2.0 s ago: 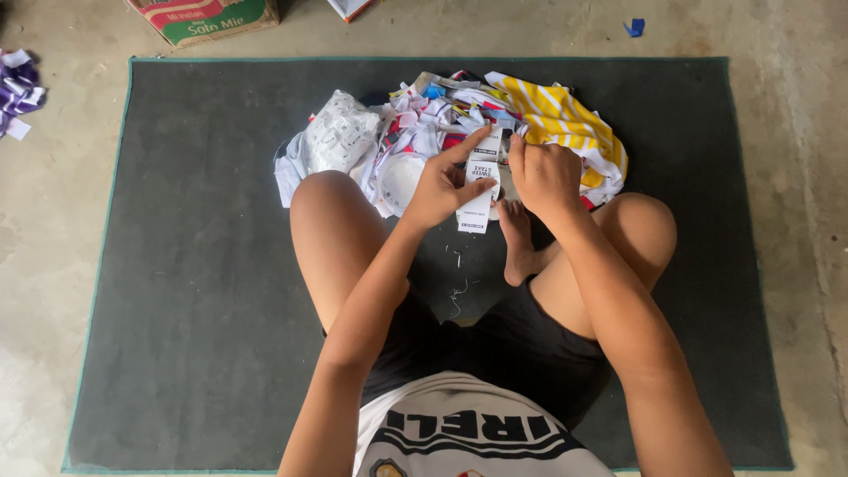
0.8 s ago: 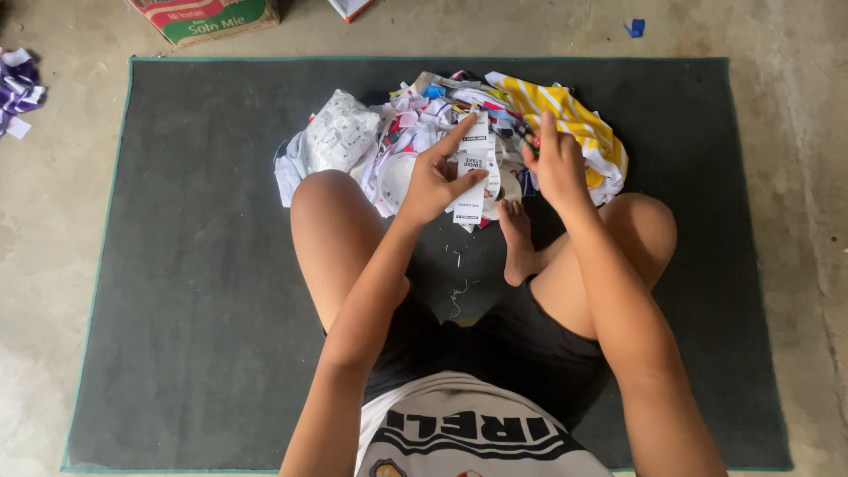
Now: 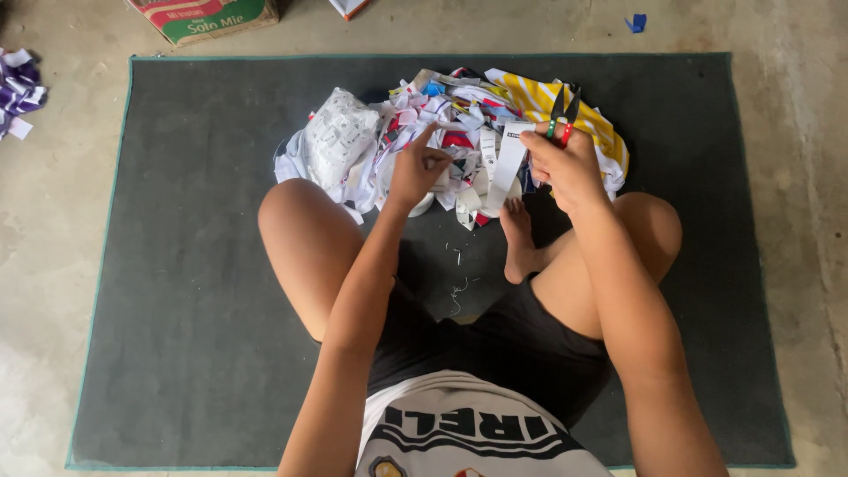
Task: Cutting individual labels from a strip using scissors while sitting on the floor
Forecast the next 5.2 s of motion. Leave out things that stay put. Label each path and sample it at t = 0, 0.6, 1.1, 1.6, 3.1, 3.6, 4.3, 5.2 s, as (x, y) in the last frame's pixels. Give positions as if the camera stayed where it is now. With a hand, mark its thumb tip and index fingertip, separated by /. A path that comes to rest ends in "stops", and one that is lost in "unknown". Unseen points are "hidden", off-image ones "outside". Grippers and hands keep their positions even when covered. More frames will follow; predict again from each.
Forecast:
thread snips with red and green handles: (563, 115) (559, 118) (541, 127) (490, 167) (531, 158) (523, 160) (506, 166) (506, 166)
white printed label strip: (509, 159) (508, 159) (495, 161) (457, 161) (470, 162) (473, 167) (480, 159) (477, 159)
left hand: (449, 166)/(438, 122) (421, 164)/(401, 151) (457, 148)/(446, 140) (462, 156)/(445, 101) (478, 169)/(469, 108) (480, 178)/(474, 115) (488, 184)/(487, 125) (485, 183)/(484, 124)
right hand: (521, 136)/(525, 138) (520, 134)/(521, 136) (509, 144)/(510, 143) (477, 189)/(484, 184) (532, 123)/(542, 165) (528, 125)/(539, 169) (503, 135)/(522, 172) (508, 133)/(523, 175)

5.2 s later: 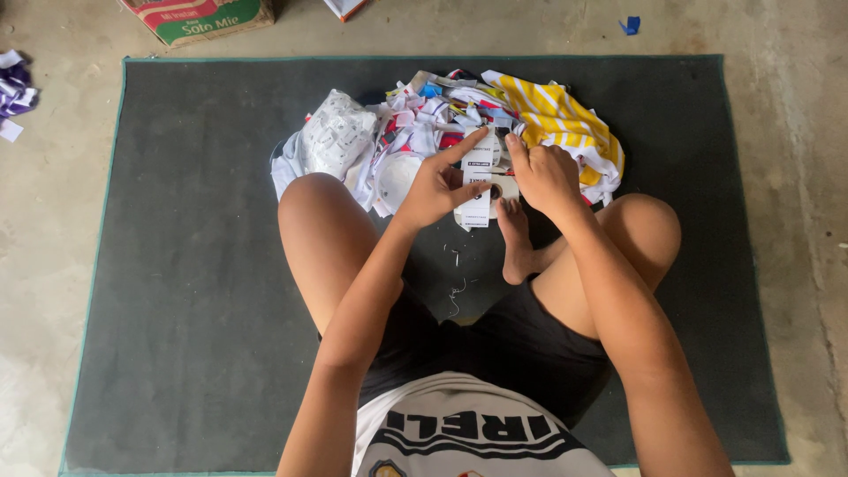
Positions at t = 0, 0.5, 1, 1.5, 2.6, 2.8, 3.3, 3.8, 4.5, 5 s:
thread snips with red and green handles: (506, 168) (506, 168) (506, 169) (505, 170) (517, 158) (511, 148) (565, 119) (575, 117) (566, 119) (521, 149)
white printed label strip: (478, 162) (478, 162) (478, 162) (480, 160) (471, 151) (474, 148) (508, 144) (509, 148) (506, 147) (482, 140)
cut white labels: (476, 208) (474, 208) (474, 209) (475, 210) (469, 202) (470, 204) (460, 195) hidden hidden hidden
left hand: (487, 186)/(486, 127) (487, 186)/(486, 128) (483, 188)/(483, 130) (486, 187)/(486, 127) (477, 179)/(471, 117) (478, 182)/(474, 123) (464, 173)/(463, 131) (420, 163)/(408, 142) (431, 158)/(414, 142) (476, 125)/(467, 82)
right hand: (508, 136)/(523, 177) (507, 137)/(523, 177) (505, 138)/(525, 174) (502, 139)/(527, 171) (512, 159)/(524, 146) (490, 152)/(502, 170) (522, 137)/(526, 139) (527, 139)/(528, 137) (523, 138)/(524, 137) (491, 164)/(498, 157)

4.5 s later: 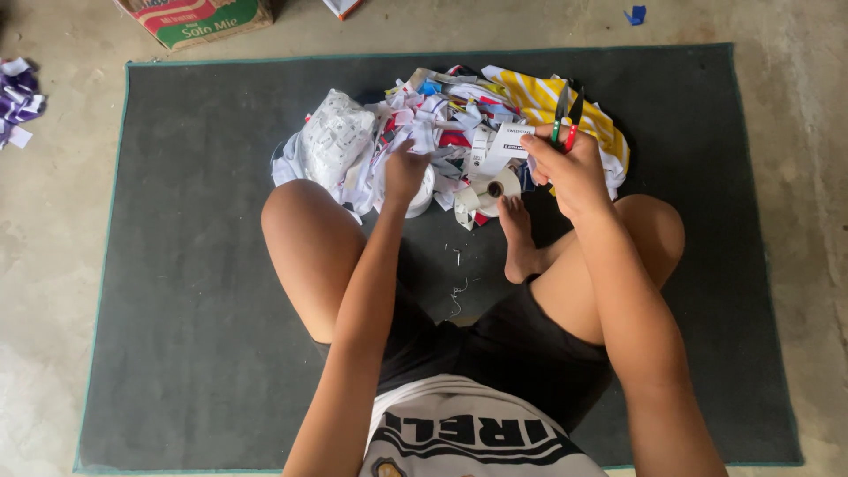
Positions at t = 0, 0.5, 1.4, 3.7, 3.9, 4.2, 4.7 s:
thread snips with red and green handles: (566, 118) (519, 149) (536, 129) hidden hidden (783, 216) (695, 246)
white printed label strip: (505, 147) (479, 141) (484, 142) (707, 53) (700, 108) (635, 119) (631, 132)
left hand: (431, 158)/(415, 142) (473, 126)/(463, 82) (446, 116)/(452, 110) (589, 15)/outside outside unknown
right hand: (521, 138)/(523, 137) (489, 165)/(496, 158) (505, 138)/(515, 135) unknown

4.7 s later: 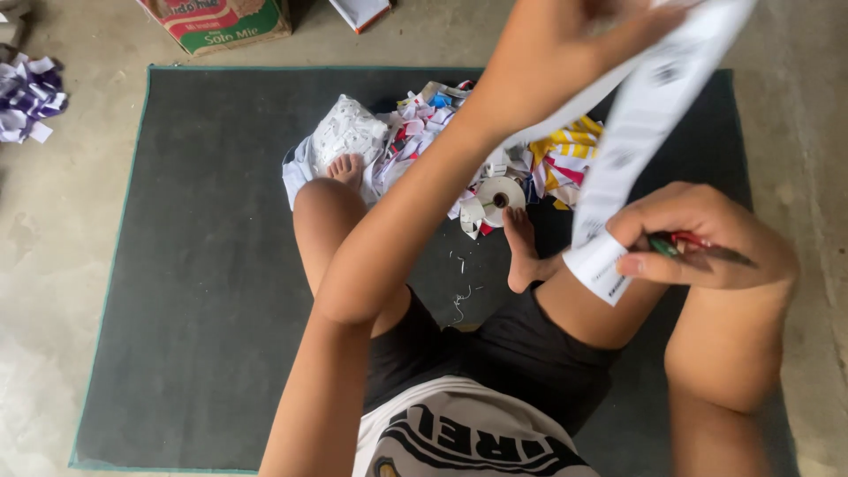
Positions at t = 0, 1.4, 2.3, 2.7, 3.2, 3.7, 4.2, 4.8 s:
thread snips with red and green handles: (692, 246) (549, 147) (540, 145) (544, 153) (532, 166) stops
white printed label strip: (633, 139) (507, 147) (482, 157) (495, 162) (499, 176) stops
left hand: (648, 29)/(598, 49) (504, 159)/(495, 111) (489, 154)/(486, 104) (500, 165)/(503, 113) (505, 178)/(516, 131) (510, 179)/(521, 136) stops
right hand: (617, 266)/(620, 264) (515, 169)/(519, 168) (531, 162)/(528, 158) (528, 159)/(539, 160) (530, 171)/(541, 178) stops

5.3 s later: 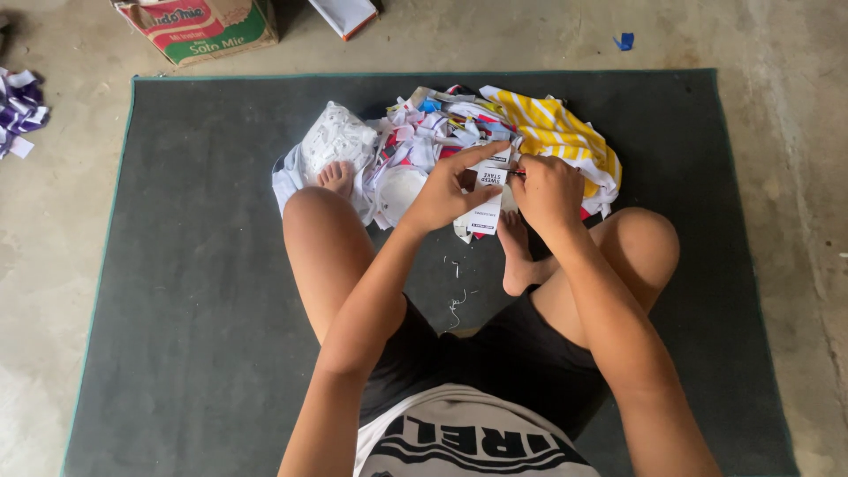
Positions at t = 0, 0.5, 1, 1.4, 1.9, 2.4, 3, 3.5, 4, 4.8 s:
thread snips with red and green handles: (514, 172) (513, 172) (513, 173) (511, 173) (513, 170) (548, 144) (568, 138) (558, 139) (512, 174) (513, 169)
white printed label strip: (493, 167) (493, 166) (494, 164) (493, 164) (486, 156) (496, 174) (502, 166) (500, 166) (475, 159) (471, 173)
left hand: (498, 190)/(507, 143) (498, 191)/(508, 141) (498, 190)/(507, 142) (497, 192)/(508, 145) (493, 183)/(499, 134) (498, 193)/(508, 148) (425, 181)/(425, 173) (448, 159)/(438, 138) (475, 165)/(466, 116) (480, 176)/(482, 131)
right hand: (520, 176)/(527, 179) (517, 176)/(524, 179) (517, 176)/(524, 179) (516, 178)/(523, 181) (515, 177)/(521, 175) (508, 155)/(520, 171) (525, 142)/(532, 153) (517, 145)/(523, 153) (483, 190)/(489, 190) (502, 174)/(519, 176)

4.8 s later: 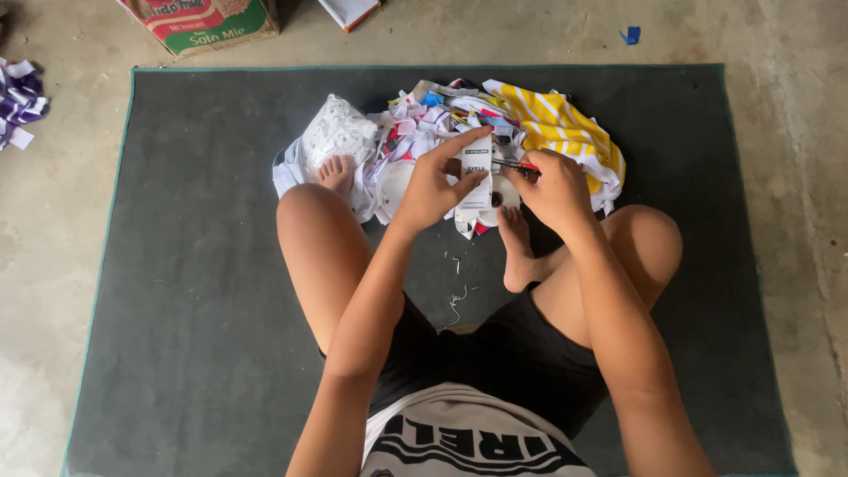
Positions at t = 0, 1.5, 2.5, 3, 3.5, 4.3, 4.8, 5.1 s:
white printed label strip: (476, 170) (485, 185) stops
left hand: (484, 173)/(487, 128) (494, 184)/(503, 148) stops

